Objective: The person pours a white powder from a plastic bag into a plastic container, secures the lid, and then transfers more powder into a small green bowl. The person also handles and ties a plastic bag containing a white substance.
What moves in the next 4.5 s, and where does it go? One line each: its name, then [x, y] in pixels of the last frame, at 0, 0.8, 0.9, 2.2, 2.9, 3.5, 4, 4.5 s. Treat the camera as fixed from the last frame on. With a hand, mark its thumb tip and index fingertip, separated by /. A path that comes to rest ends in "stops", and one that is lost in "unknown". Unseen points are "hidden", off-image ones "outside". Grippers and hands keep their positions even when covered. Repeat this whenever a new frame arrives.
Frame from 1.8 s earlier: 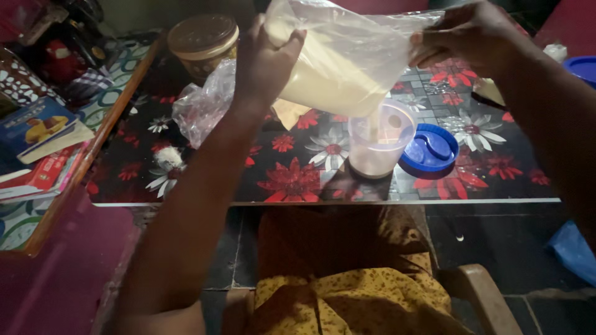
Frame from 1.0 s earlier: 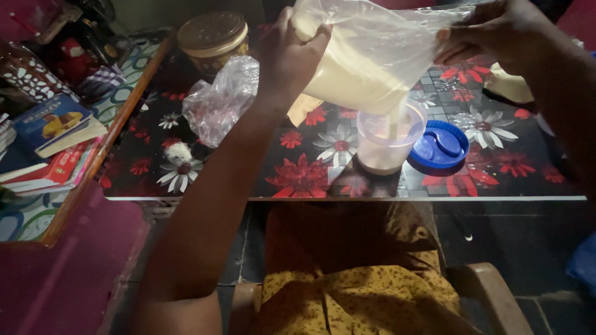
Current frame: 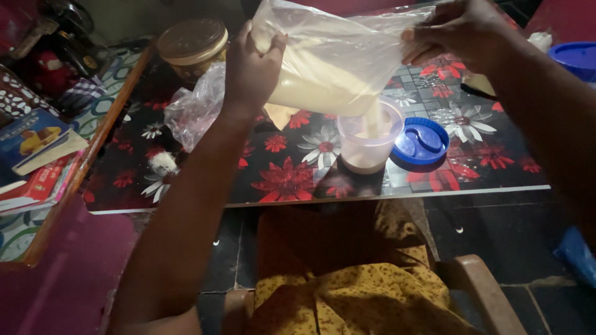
left hand: [282, 36]/[253, 23] [286, 23]/[256, 3] [284, 26]/[253, 9] [274, 28]/[242, 10] [271, 28]/[244, 13] [282, 18]/[251, 3] [274, 18]/[244, 4] [281, 17]/[255, 4]
right hand: [411, 29]/[414, 36] [411, 32]/[412, 35] [411, 32]/[410, 37] [411, 27]/[411, 34] [418, 18]/[409, 26] [421, 15]/[421, 15] [416, 18]/[414, 28] [426, 17]/[423, 22]

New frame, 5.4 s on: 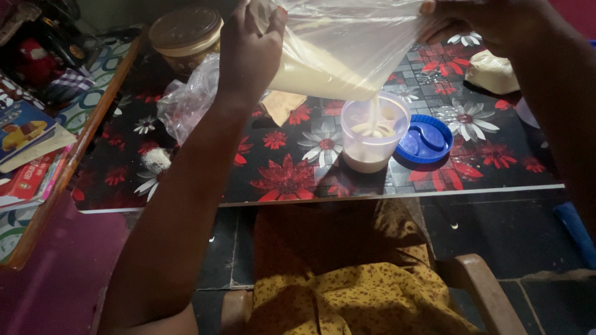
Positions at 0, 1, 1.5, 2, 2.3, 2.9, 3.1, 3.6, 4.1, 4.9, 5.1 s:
left hand: [282, 8]/[268, 1] [279, 7]/outside [279, 7]/outside [275, 9]/outside [275, 9]/[258, 0] [277, 14]/outside [279, 13]/outside [273, 13]/[272, 28] [273, 14]/[271, 30] [269, 15]/[259, 4] [268, 13]/[258, 1]
right hand: [433, 0]/[431, 14] [426, 12]/[425, 18] [424, 11]/[423, 18] [426, 9]/[427, 14] [424, 13]/[423, 21] [428, 11]/[426, 20] [429, 7]/[425, 14] [428, 9]/[426, 15] stops

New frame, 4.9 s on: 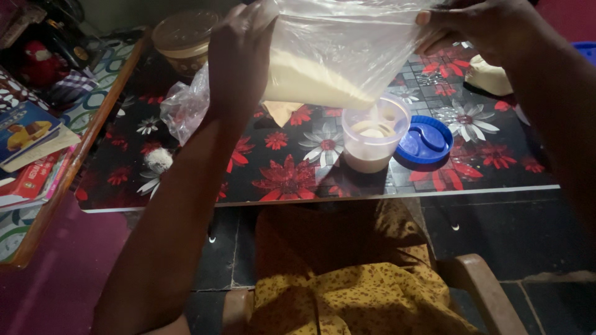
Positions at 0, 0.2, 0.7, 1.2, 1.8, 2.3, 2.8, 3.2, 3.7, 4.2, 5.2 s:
clear plastic bag of white powder: [333, 50] [332, 49] [333, 51] [333, 50] [338, 53] [338, 50] [343, 48] [341, 49] [345, 50] [345, 47] [343, 45]
left hand: [272, 19]/[262, 8] [271, 17]/[261, 5] [273, 23]/[271, 12] [273, 22]/[259, 9] [280, 25]/[272, 14] [281, 19]/[271, 13] [290, 12]/[278, 17] [288, 15]/outside [288, 21]/[281, 9] [288, 23]/[280, 5] [287, 16]/outside
right hand: [423, 18]/[422, 25] [427, 17]/[423, 25] [426, 15]/[421, 22] [428, 23]/[425, 33] [436, 21]/[427, 28] [436, 19]/[430, 26] [435, 21]/[431, 28] [436, 25]/[429, 35] [439, 32]/[430, 43] [443, 20]/[433, 30] [437, 19]/[430, 31]

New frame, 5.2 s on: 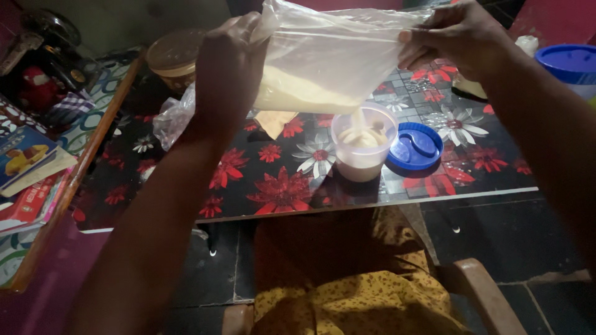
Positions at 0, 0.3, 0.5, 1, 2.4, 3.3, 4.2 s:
clear plastic bag of white powder: [326, 58] [327, 58] [329, 61] [338, 62] [325, 63] [334, 65] [333, 66]
left hand: [269, 34]/[257, 12] [270, 37]/[260, 16] [274, 38]/[264, 17] [289, 37]/[280, 18] [275, 34]/[266, 11] [287, 38]/[278, 14] [288, 40]/[285, 24]
right hand: [415, 29]/[410, 40] [412, 34]/[410, 47] [418, 36]/[412, 47] [425, 40]/[420, 51] [410, 43]/[406, 54] [423, 40]/[415, 49] [423, 45]/[418, 55]

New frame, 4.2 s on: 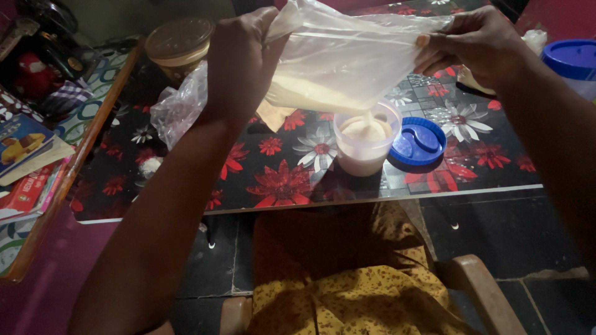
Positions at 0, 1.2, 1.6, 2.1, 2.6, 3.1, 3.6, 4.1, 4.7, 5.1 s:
left hand: [290, 30]/[287, 13] [278, 38]/[280, 43] [277, 34]/[277, 45] [271, 33]/[251, 65] [267, 42]/[267, 58] [267, 43]/[269, 46] [280, 67]/[267, 62] [255, 66]/[252, 62] [269, 78]/[254, 64] [256, 73]/[250, 63]

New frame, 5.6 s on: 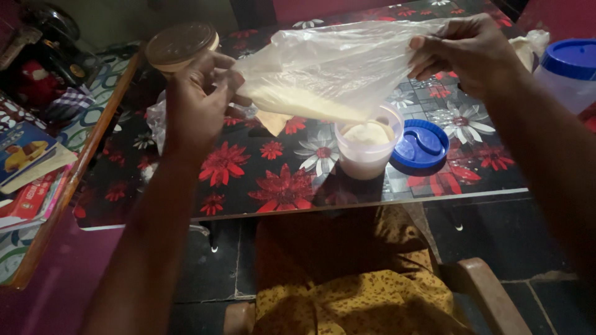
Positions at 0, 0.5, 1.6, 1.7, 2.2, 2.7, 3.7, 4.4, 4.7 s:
clear plastic bag of white powder: [330, 71] [332, 66] [342, 75] [342, 70] [329, 77] [331, 70] [335, 75] [338, 71] [337, 66]
left hand: [239, 72]/[239, 66] [242, 75]/[238, 67] [261, 92]/[261, 84] [265, 92]/[260, 76] [267, 91]/[252, 65] [261, 95]/[245, 71] [261, 94]/[249, 72] [259, 86]/[249, 63] [261, 75]/[252, 50]
right hand: [420, 41]/[419, 49] [419, 34]/[418, 48] [405, 79]/[418, 58] [400, 81]/[419, 56] [404, 77]/[412, 65] [406, 53]/[413, 43] [414, 56]/[416, 50] [415, 59]/[420, 51] [416, 56]/[423, 43]

